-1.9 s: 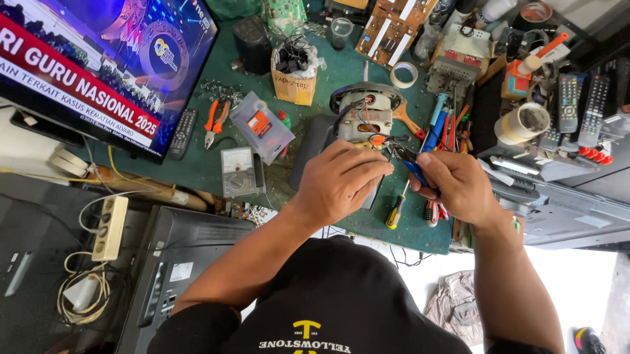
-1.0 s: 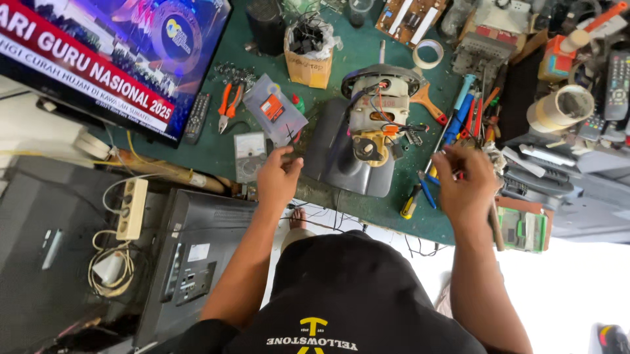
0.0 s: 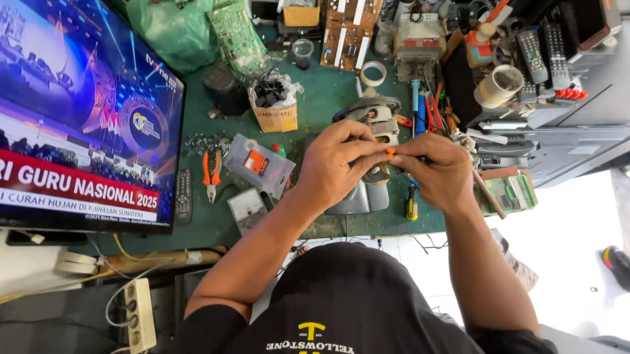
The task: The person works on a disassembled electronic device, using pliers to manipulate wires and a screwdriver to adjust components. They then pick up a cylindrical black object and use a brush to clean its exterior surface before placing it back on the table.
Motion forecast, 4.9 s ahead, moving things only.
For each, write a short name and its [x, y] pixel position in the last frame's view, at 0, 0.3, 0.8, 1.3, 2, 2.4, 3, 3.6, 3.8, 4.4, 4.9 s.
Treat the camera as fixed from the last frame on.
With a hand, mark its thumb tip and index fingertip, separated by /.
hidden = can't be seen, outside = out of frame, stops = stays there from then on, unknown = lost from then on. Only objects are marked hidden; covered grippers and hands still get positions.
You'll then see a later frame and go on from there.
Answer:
motor wires with orange connectors: [391, 151] [385, 152] [396, 151] [396, 155] [397, 157] [409, 150] [399, 151] [405, 149] [405, 145] [395, 149] [396, 160]
left hand: [388, 155]/[390, 151] [385, 155]/[383, 153] [343, 149]/[341, 142] [364, 153]/[361, 147] [384, 171]/[382, 155] [395, 157]/[399, 149] [390, 152]/[397, 145] [400, 151]/[397, 135] [405, 156]/[401, 136] [392, 158]/[392, 150] [307, 164]/[294, 152]
right hand: [390, 163]/[395, 155] [380, 166]/[386, 156] [398, 157]/[402, 147] [397, 155]/[399, 152] [408, 167]/[419, 153] [413, 158]/[420, 143] [403, 155]/[404, 151] [404, 158]/[406, 147] [404, 157]/[408, 145] [394, 156]/[398, 151] [452, 167]/[459, 160]

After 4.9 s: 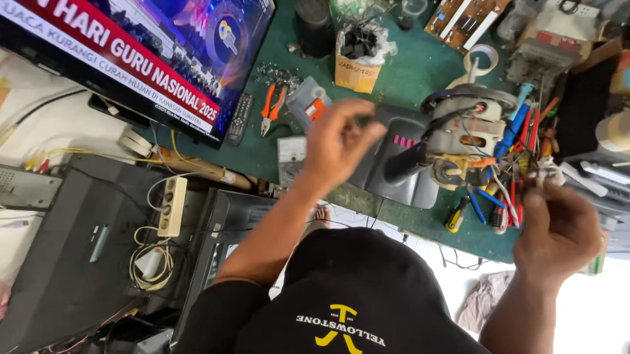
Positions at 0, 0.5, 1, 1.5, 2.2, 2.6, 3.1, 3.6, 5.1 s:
black cylindrical motor cover: [315, 28] [315, 28] outside [284, 70] [331, 203] [347, 243] [325, 232] [302, 243] [310, 253]
wooden-handled paintbrush: [467, 83] [467, 83] [467, 83] [467, 83] [467, 83] [467, 83] [467, 83] [476, 113] [482, 198]
left hand: [381, 134]/[372, 116] [334, 35]/outside outside [246, 58]/[269, 52] [299, 205]/[321, 191] [318, 239]/[345, 220] [297, 254]/[311, 236] [275, 269]/[295, 249] [291, 273]/[300, 263]
right hand: [538, 198]/[551, 193] [449, 252]/[458, 248] [454, 287]/[462, 287] [449, 243]/[457, 240] [495, 241]/[500, 236] [516, 214]/[522, 204] [508, 204]/[515, 203] [484, 143]/[494, 142] [490, 239]/[494, 229]

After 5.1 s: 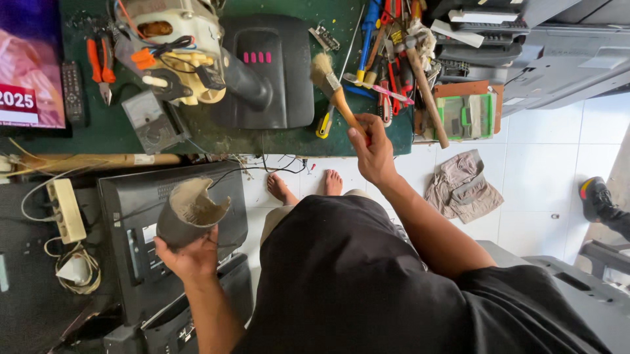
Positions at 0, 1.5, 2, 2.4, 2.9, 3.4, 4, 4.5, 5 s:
black cylindrical motor cover: [191, 212] [179, 217] [198, 212] [181, 221] [189, 217] [176, 211] [168, 209] [142, 199] [155, 185]
wooden-handled paintbrush: [336, 93] [334, 105] [216, 201] [205, 206] [202, 207] [195, 197] [194, 194] [225, 169] [199, 175]
left hand: [157, 241]/[178, 226] [144, 243]/[174, 218] [160, 227]/[193, 217] [144, 231]/[174, 223] [155, 219]/[186, 222] [140, 214]/[172, 218] [131, 210]/[158, 212] [151, 192]/[116, 199] [186, 188]/[129, 175]
right hand: [353, 137]/[358, 124] [363, 125]/[360, 118] [223, 217]/[214, 212] [203, 223]/[195, 219] [197, 216]/[193, 215] [193, 203]/[193, 202] [196, 202]/[189, 200] [228, 179]/[237, 179] [205, 187]/[211, 185]

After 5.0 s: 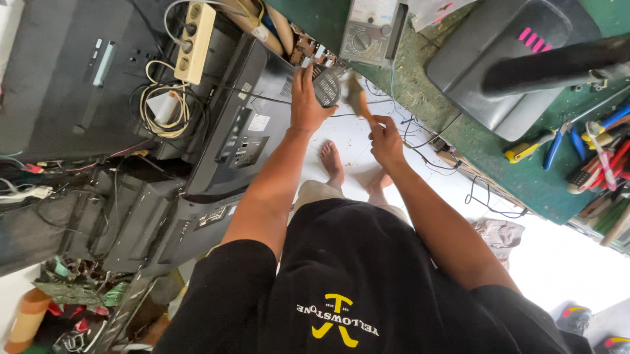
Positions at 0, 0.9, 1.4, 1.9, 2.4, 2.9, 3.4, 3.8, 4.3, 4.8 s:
black cylindrical motor cover: [325, 87] [323, 87] [319, 90] [321, 89] [297, 103] [269, 145] [287, 156] [308, 153] [307, 133] [318, 143]
wooden-handled paintbrush: [361, 103] [341, 108] [341, 112] [349, 107] [377, 110] [363, 154] [324, 177] [337, 166] [338, 150] [338, 152]
left hand: [345, 109]/[313, 60] [337, 112]/[319, 62] [335, 115]/[313, 62] [342, 114]/[310, 64] [295, 112]/[262, 92] [229, 155]/[265, 142] [243, 158]/[280, 140] [271, 141]/[290, 133] [264, 134]/[280, 117] [287, 126]/[300, 120]
right hand: [374, 125]/[372, 123] [357, 137]/[352, 126] [357, 135]/[355, 129] [379, 130]/[375, 121] [404, 140]/[405, 131] [400, 178]/[396, 165] [349, 190]/[343, 179] [338, 180]/[338, 171] [340, 165]/[331, 149] [337, 166]/[327, 151]

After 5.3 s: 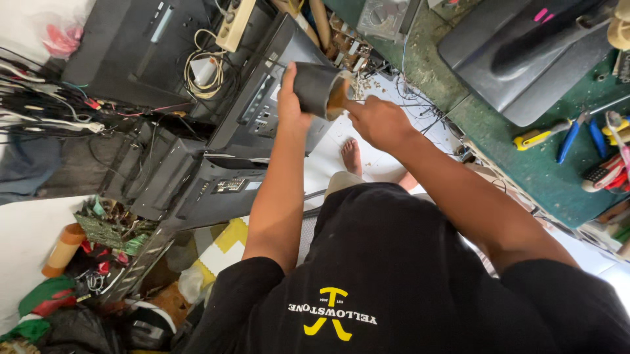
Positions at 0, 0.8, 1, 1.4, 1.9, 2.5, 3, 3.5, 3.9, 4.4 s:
black cylindrical motor cover: [320, 90] [324, 83] [311, 78] [323, 73] [325, 75] [309, 77] [304, 82] [310, 79] [318, 84] [319, 89]
wooden-handled paintbrush: [341, 97] [349, 93] [351, 100] [345, 87] [350, 85] [335, 91] [349, 95] [345, 89] [336, 91] [335, 97]
left hand: [294, 68]/[305, 73] [302, 61]/[289, 70] [282, 58]/[268, 74] [291, 52]/[313, 51] [298, 59]/[301, 59] [279, 65]/[294, 59] [271, 72]/[291, 62] [280, 68]/[298, 59] [288, 64]/[303, 73] [285, 67]/[305, 81]
right hand: [352, 122]/[347, 109] [350, 113]/[344, 100] [372, 119]/[369, 108] [349, 90]/[347, 92] [352, 94]/[349, 86] [360, 105]/[354, 97] [371, 109]/[368, 102] [364, 112]/[362, 98] [368, 117]/[343, 102] [345, 113]/[348, 104]

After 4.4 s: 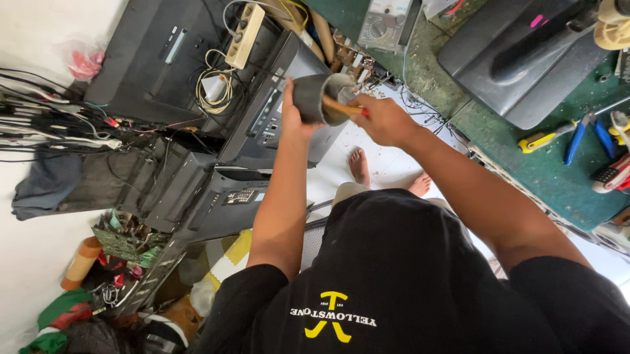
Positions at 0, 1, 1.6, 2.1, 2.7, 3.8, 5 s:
black cylindrical motor cover: [323, 99] [325, 94] [311, 105] [288, 103] [310, 118] [295, 112] [291, 104]
wooden-handled paintbrush: [339, 106] [348, 90] [356, 97] [380, 87] [338, 110] [333, 92] [319, 106]
left hand: [290, 80]/[310, 92] [291, 85]/[314, 105] [279, 97]/[299, 115] [258, 97]/[273, 108] [330, 141]/[299, 103] [320, 132]/[286, 98] [316, 128]/[280, 84]
right hand: [348, 121]/[351, 113] [371, 111]/[362, 98] [382, 115]/[374, 109] [407, 108]/[405, 94] [373, 125]/[371, 116] [341, 101]/[343, 98] [331, 120]/[328, 111]

